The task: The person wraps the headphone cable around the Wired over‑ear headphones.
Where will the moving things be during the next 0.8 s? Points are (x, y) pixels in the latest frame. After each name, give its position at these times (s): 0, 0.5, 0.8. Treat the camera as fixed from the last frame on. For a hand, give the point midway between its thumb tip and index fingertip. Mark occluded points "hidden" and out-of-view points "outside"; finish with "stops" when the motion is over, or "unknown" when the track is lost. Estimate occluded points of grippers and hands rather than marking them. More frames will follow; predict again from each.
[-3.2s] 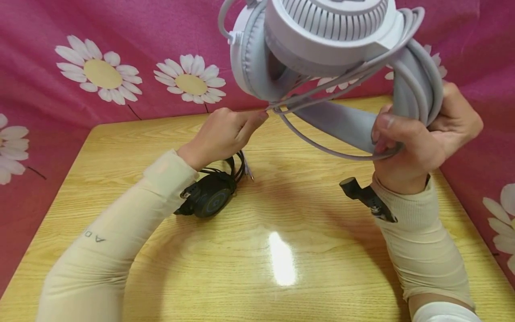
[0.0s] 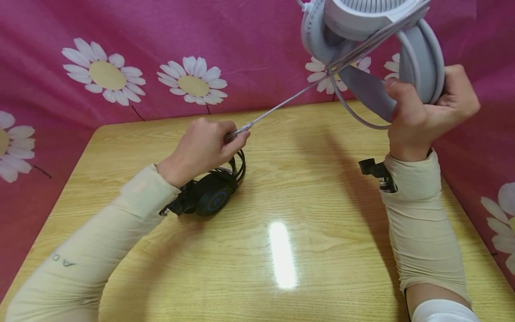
white wired over-ear headphones: (372, 43) (366, 45) (363, 48)
left hand: (241, 142) (235, 126) (227, 122)

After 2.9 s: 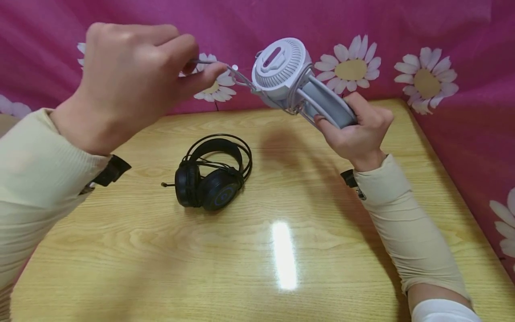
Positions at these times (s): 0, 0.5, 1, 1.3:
white wired over-ear headphones: hidden (287, 93) (273, 109) (270, 119)

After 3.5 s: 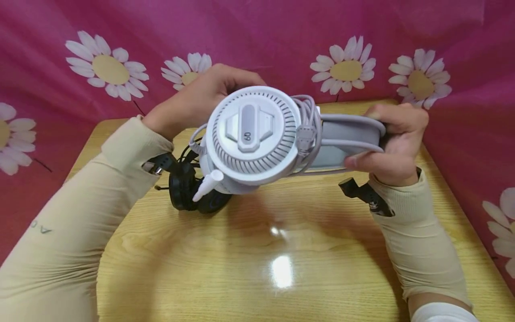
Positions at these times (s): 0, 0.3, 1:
white wired over-ear headphones: (278, 139) (276, 139) (296, 104)
left hand: (270, 109) (263, 116) (250, 85)
right hand: (348, 149) (355, 146) (370, 130)

